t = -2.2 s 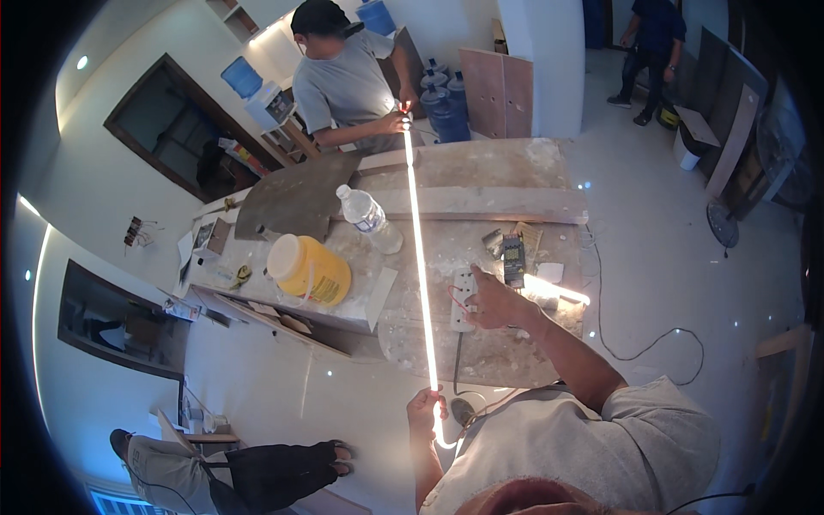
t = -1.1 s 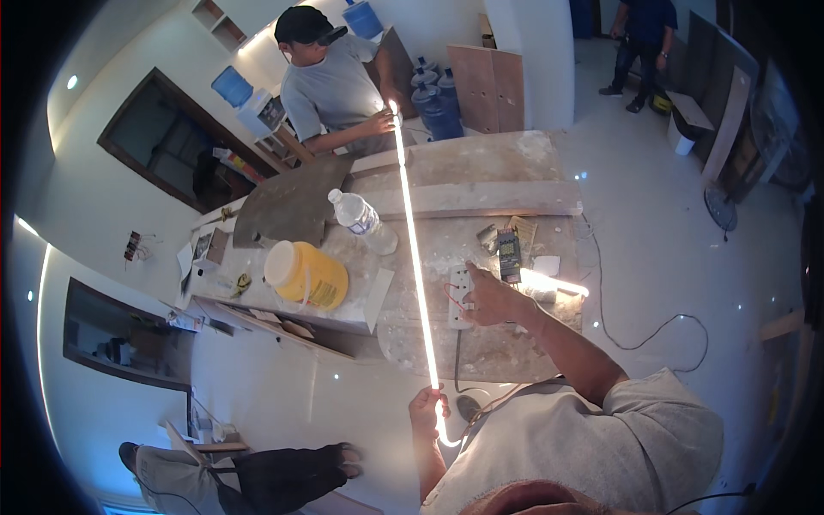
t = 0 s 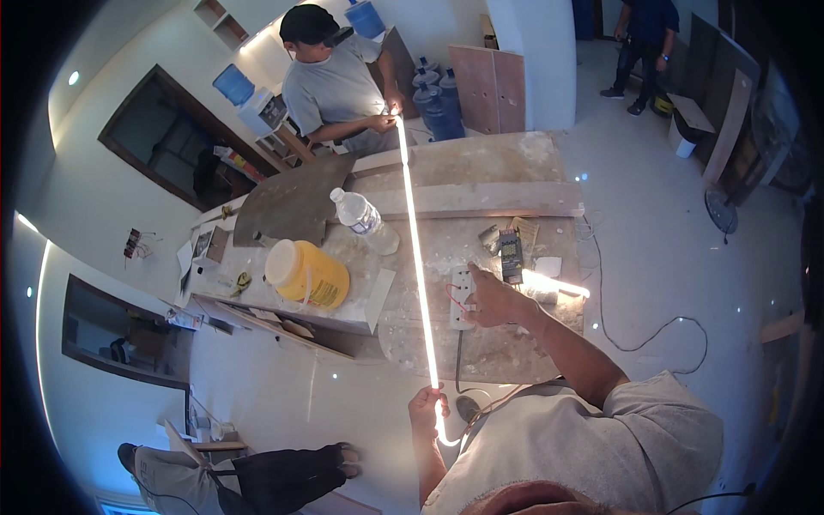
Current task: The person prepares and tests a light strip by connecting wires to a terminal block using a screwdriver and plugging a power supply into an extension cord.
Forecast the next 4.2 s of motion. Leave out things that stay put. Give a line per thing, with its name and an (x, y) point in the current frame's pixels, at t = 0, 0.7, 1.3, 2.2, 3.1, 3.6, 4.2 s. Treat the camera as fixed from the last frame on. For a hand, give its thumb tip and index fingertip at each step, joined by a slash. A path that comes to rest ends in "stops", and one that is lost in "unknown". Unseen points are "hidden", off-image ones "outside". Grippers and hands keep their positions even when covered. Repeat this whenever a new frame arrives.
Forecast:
right hand: (467, 314)/(471, 299) (466, 314)/(469, 298) (467, 313)/(472, 298) (469, 315)/(473, 299) (470, 314)/(474, 294) (469, 313)/(475, 277) (471, 313)/(473, 299)

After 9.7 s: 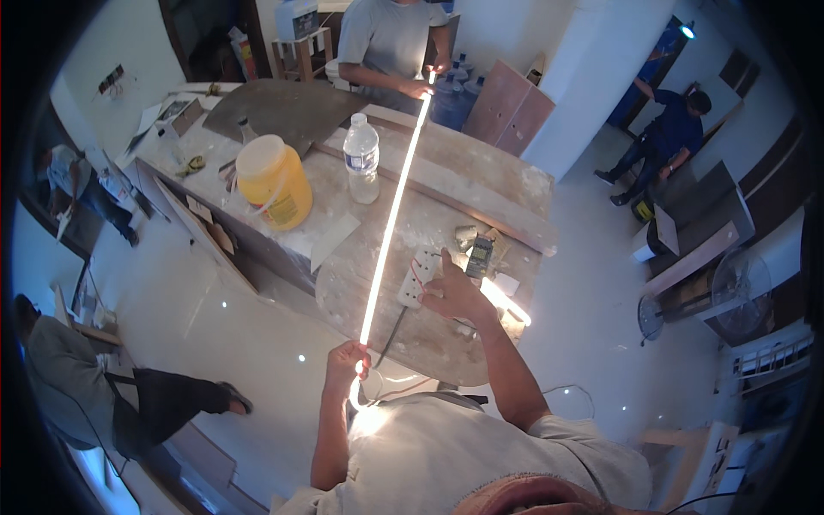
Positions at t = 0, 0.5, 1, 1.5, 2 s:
right hand: (422, 295)/(433, 274) (419, 296)/(426, 284) (418, 295)/(424, 283) (421, 296)/(437, 265) (422, 297)/(449, 249)

